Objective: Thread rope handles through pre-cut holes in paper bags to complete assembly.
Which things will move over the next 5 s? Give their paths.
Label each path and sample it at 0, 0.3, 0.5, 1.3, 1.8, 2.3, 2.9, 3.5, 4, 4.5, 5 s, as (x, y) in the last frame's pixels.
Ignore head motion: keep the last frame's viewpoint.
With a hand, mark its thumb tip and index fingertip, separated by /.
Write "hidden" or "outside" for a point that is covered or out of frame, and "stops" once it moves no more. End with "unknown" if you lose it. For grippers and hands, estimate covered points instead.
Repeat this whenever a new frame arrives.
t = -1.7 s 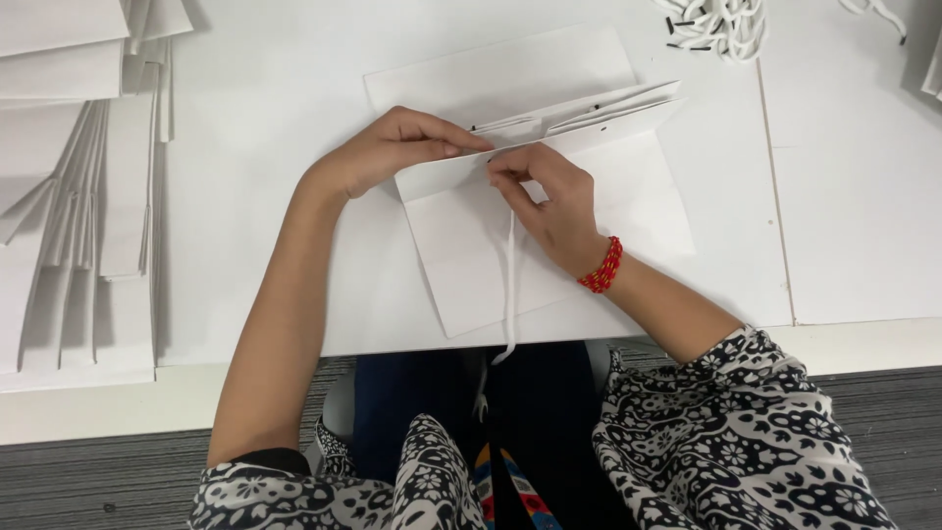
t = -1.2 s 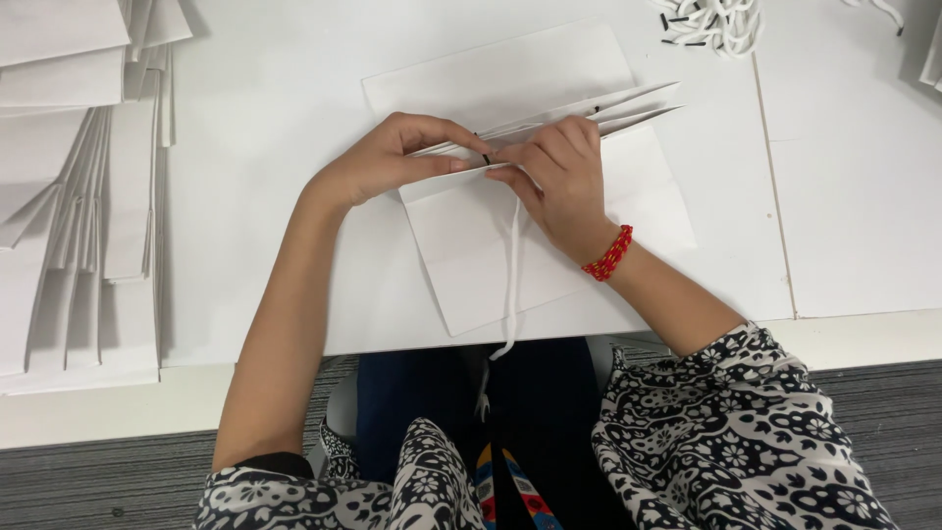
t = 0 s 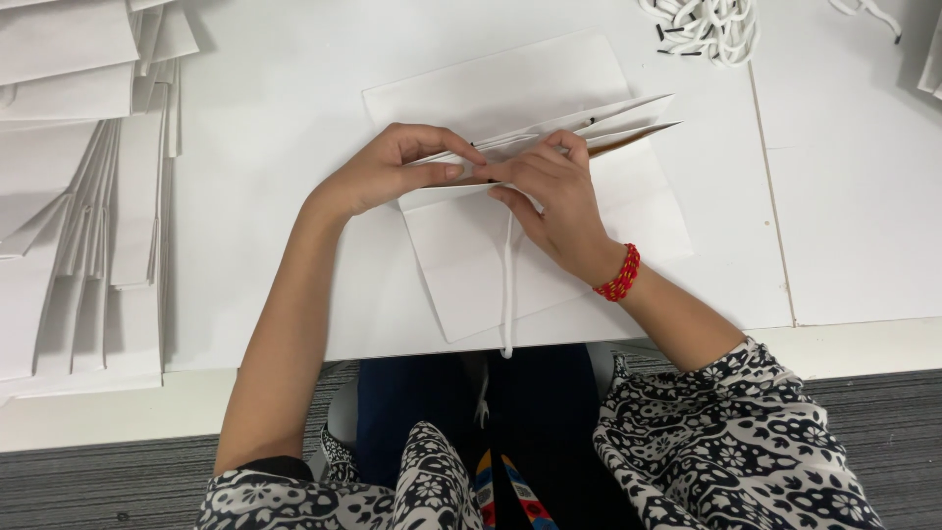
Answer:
white rope handle with black tips: (508, 280) (509, 278) (509, 278) (505, 278) (500, 281) (494, 277) (509, 254) (538, 261) (583, 220) stops
left hand: (464, 173)/(480, 164) (463, 174)/(479, 164) (464, 173)/(480, 165) (464, 188)/(483, 163) (464, 190)/(484, 165) (462, 179)/(482, 160) (461, 158)/(480, 149) (460, 166)/(480, 148) (467, 180)/(489, 156) (471, 200)/(494, 162) (469, 191)/(491, 158)
right hand: (492, 191)/(481, 179) (491, 194)/(498, 185) (490, 193)/(485, 186) (506, 178)/(487, 174) (503, 179)/(503, 168) (502, 182)/(503, 171) (533, 363)/(519, 357) (548, 356)/(519, 339) (637, 176)/(628, 169) (632, 171)/(623, 169) (623, 169)/(626, 169)

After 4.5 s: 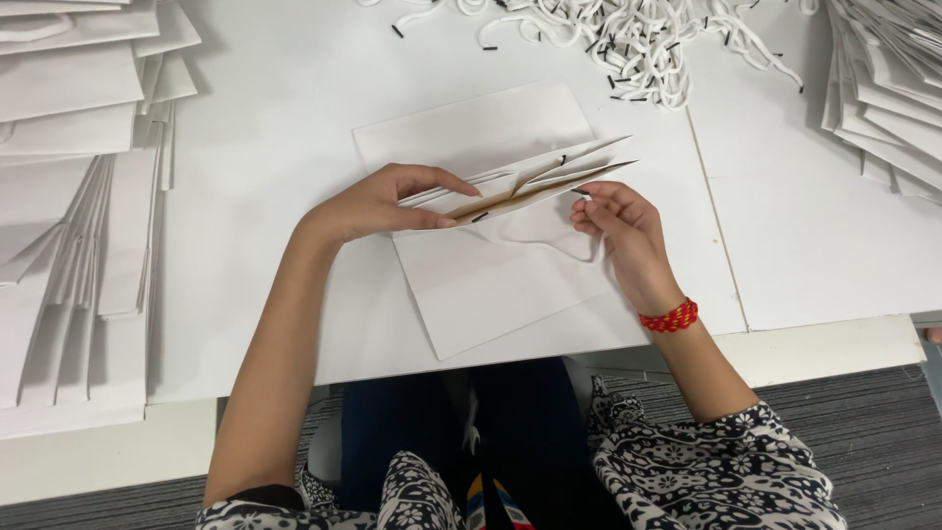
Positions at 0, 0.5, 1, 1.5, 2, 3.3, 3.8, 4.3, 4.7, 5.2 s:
white rope handle with black tips: (556, 247) (551, 248) (551, 249) (547, 249) (544, 247) (543, 250) (545, 255) (542, 255) (515, 308) (505, 267)
left hand: (453, 230)/(472, 196) (450, 222)/(469, 193) (450, 224)/(469, 194) (450, 226)/(468, 196) (449, 226)/(468, 198) (454, 242)/(471, 209) (454, 249)/(473, 215) (454, 249)/(473, 217) (455, 250)/(477, 215) (451, 215)/(473, 177)
right hand: (593, 202)/(586, 200) (586, 201)/(588, 201) (573, 207)/(577, 204) (574, 198)/(577, 195) (568, 192)/(576, 185) (573, 224)/(579, 214) (587, 230)/(578, 221) (558, 246)/(569, 232) (520, 320)/(521, 310) (532, 272)/(518, 243)

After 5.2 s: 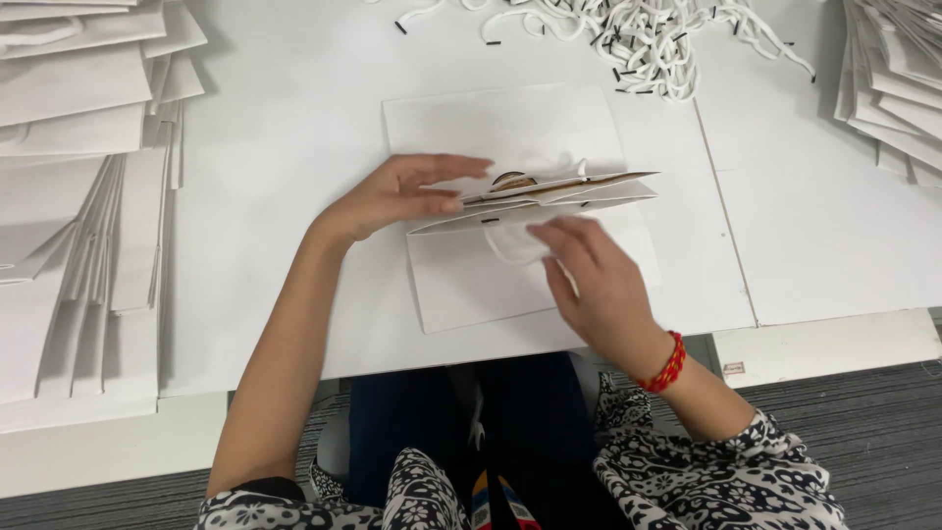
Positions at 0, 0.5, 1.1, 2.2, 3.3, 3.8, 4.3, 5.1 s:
white paper bag with round logo: (518, 206) (515, 205) (519, 204) (531, 241) hidden hidden (56, 256) (56, 256)
white rope handle with black tips: (515, 261) (515, 261) (525, 287) (526, 376) hidden hidden hidden hidden
left hand: (461, 210)/(482, 171) (473, 246)/(469, 128) (475, 248)/(469, 135) (439, 372)/(467, 305) unknown
right hand: (542, 265)/(528, 236) (566, 194)/(579, 162) (526, 294)/(536, 275) (534, 375)/(524, 322) (542, 329)/(556, 295) (556, 312)/(573, 280) (690, 223)/(739, 177) outside

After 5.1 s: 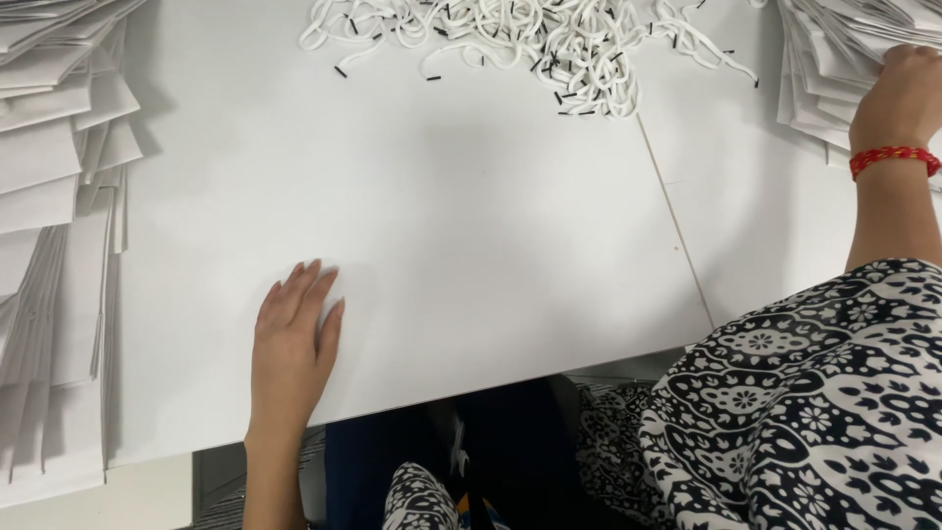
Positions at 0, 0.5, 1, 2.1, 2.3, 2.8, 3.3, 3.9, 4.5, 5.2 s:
white paper bag with round logo: hidden hidden (908, 80) (885, 96) (805, 113) (492, 247) (455, 234) (457, 231) stops
white rope handle with black tips: hidden hidden hidden hidden hidden hidden hidden (611, 91) (547, 132) (506, 186)
left hand: (339, 304)/(332, 272) (338, 299)/(332, 270) (345, 299)/(338, 269) (345, 296)/(338, 264) (387, 323)/(372, 277) (422, 354)/(393, 305) (371, 299)/(329, 252) (387, 295)/(358, 250) (387, 292)/(350, 247) (406, 270)/(400, 215)

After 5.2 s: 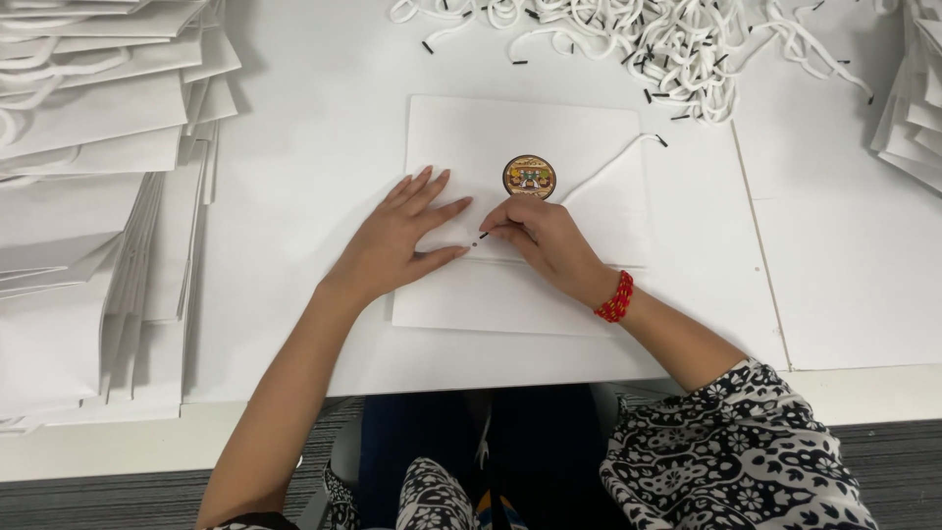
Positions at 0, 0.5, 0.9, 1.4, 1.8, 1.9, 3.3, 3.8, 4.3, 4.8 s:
white rope handle with black tips: (583, 183) (573, 189) (576, 189) (577, 186) (577, 188) (577, 186) (573, 193) (570, 191) (562, 177) (569, 139)
left hand: (468, 255)/(469, 200) (464, 246)/(455, 212) (465, 242)/(448, 235) (466, 245)/(452, 237) (467, 247)/(453, 238) (468, 247)/(454, 237) (454, 233)/(456, 237) (455, 232)/(455, 233) (453, 228)/(449, 226) (539, 236)/(547, 207)
right hand: (497, 232)/(491, 228) (497, 235)/(484, 232) (497, 232)/(484, 222) (498, 230)/(489, 222) (493, 233)/(488, 226) (494, 232)/(489, 225) (475, 256)/(467, 247) (482, 248)/(479, 229) (638, 142)/(633, 149) (611, 144)/(594, 135)

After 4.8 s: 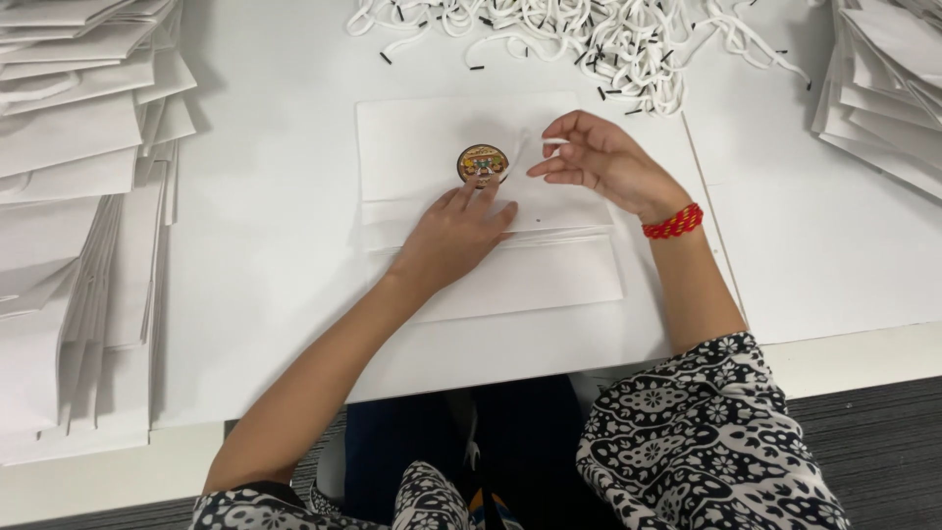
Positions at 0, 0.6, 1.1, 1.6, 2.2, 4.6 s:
white paper bag with round logo: (486, 206) (454, 190) (452, 193) (452, 194) (431, 190) (453, 175)
white rope handle with black tips: (523, 140) (478, 134) (472, 138) (472, 139) (439, 145) (482, 130)
left hand: (502, 236)/(507, 207) (497, 234)/(496, 188) (497, 234)/(496, 189) (497, 234)/(496, 190) (459, 194)/(456, 197) (339, 154)/(417, 165)
right hand: (562, 141)/(546, 134) (518, 197)/(514, 193) (518, 197)/(510, 189) (518, 198)/(512, 191) (521, 190)/(503, 181) (648, 122)/(653, 117)

